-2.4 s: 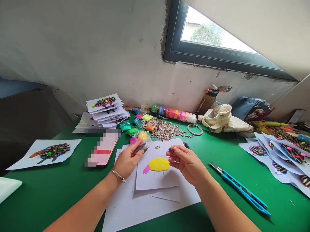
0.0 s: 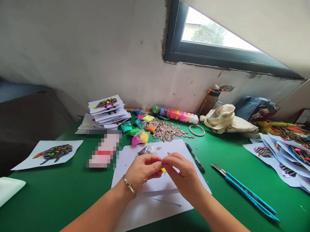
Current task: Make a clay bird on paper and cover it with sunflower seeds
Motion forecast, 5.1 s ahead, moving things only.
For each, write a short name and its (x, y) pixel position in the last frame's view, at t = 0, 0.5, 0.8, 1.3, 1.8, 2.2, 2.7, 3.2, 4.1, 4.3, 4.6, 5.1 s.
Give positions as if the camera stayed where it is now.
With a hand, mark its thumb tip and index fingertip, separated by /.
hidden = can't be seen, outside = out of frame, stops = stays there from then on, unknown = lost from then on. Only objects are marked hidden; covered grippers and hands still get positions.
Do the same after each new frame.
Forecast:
tiny dark clay dot: hidden hidden hidden hidden hidden hidden hidden hidden (165, 161) (166, 159) (168, 156) (168, 155)
left hand: (166, 162)/(164, 162) (166, 163)/(163, 164) (165, 163)/(161, 164) (166, 165)/(163, 166) (167, 166)/(162, 170) (166, 165)/(161, 167) (166, 166)/(161, 169) (165, 165)/(160, 168) (158, 156)/(158, 156) (155, 151)/(153, 152) stops
right hand: (166, 163)/(161, 167) (166, 163)/(161, 166) (167, 162)/(161, 161) (167, 164)/(159, 162) (166, 167)/(162, 171) (163, 165)/(160, 168) (165, 165)/(162, 171) (165, 166)/(162, 171) (167, 159)/(165, 163) (167, 159)/(166, 161) (169, 154)/(170, 163) (170, 155)/(170, 155)

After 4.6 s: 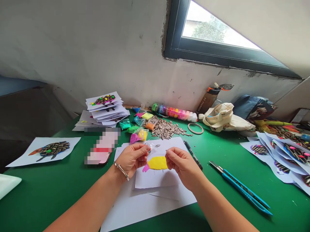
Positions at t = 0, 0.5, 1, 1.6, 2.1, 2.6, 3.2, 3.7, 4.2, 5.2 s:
right hand: (167, 152)/(168, 160) (168, 152)/(168, 152) (170, 148)/(169, 153) (169, 149)/(170, 155) (171, 149)/(168, 149) (171, 148)/(172, 154) (165, 154)/(165, 159) (166, 154)/(163, 155) (165, 156)/(167, 160) (162, 161)/(165, 164)

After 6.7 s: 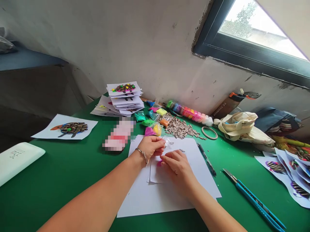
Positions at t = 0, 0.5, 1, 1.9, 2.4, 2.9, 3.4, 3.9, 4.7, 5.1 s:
left hand: (169, 141)/(165, 142) (170, 141)/(165, 143) (170, 141)/(165, 143) (170, 141)/(165, 143) (170, 141)/(165, 143) (170, 141)/(165, 143) (169, 140)/(165, 143) (179, 149)/(173, 149) (183, 153)/(178, 153) (184, 153)/(178, 155)
right hand: (164, 162)/(158, 159) (168, 164)/(159, 162) (167, 163)/(159, 164) (170, 164)/(160, 164) (169, 165)/(159, 165) (169, 166)/(160, 166) (173, 162)/(164, 159) (180, 156)/(175, 148) (181, 155)/(176, 156) (179, 158)/(175, 153)

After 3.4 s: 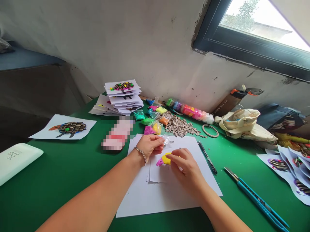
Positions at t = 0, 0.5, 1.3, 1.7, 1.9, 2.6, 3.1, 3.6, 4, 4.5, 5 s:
small lump of dark gray clay: hidden (173, 150) (177, 154) (175, 152) (176, 153) (178, 154) (177, 154) hidden hidden hidden hidden
left hand: (168, 138)/(164, 142) (178, 148)/(172, 148) (182, 153)/(177, 153) (183, 153)/(177, 155) (182, 153)/(177, 155) (185, 154)/(179, 157) (185, 156)/(179, 161) (161, 133)/(158, 134) (164, 138)/(160, 139) (166, 138)/(161, 139) (167, 133)/(162, 132)
right hand: (173, 161)/(164, 158) (179, 156)/(174, 147) (180, 155)/(175, 156) (178, 157)/(174, 152) (179, 155)/(174, 154) (181, 156)/(175, 154) (181, 159)/(174, 156) (176, 142)/(172, 145) (171, 143)/(169, 145) (173, 140)/(167, 133) (176, 135)/(177, 138)

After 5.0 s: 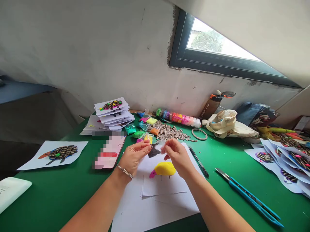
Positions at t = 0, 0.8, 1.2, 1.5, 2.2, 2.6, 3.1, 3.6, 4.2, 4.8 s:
clear plastic bag of dark gray clay: (155, 150) (158, 159) stops
left hand: (153, 146)/(151, 144) (158, 152)/(158, 150) (160, 152)/(159, 152) (158, 151)/(158, 149) (163, 152)/(160, 152) (160, 151)/(157, 150) (160, 152)/(158, 152) (160, 152)/(158, 152) stops
right hand: (165, 146)/(166, 148) (169, 155)/(168, 150) (169, 157)/(166, 150) (170, 159)/(167, 147) (168, 155)/(172, 152) (167, 157)/(164, 159) (157, 168)/(155, 159) (160, 168)/(160, 166) (161, 168)/(167, 170) (162, 166)/(165, 168)

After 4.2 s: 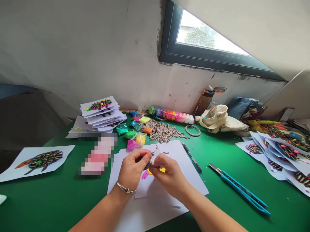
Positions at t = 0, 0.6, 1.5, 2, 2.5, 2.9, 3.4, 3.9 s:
clear plastic bag of dark gray clay: (151, 160) (151, 159) (146, 149) (146, 147) stops
left hand: (154, 154)/(152, 153) (153, 153)/(151, 152) (151, 141)/(149, 141) (172, 147)/(165, 148) (167, 151)/(165, 154) (167, 151)/(166, 154) (167, 152)/(166, 156) (167, 153)/(166, 157)
right hand: (152, 168)/(159, 170) (154, 167)/(157, 168) (174, 142)/(173, 148) (173, 147)/(170, 147) (168, 154)/(160, 151) (170, 153)/(165, 142) (169, 151)/(164, 143) (165, 154)/(163, 153)

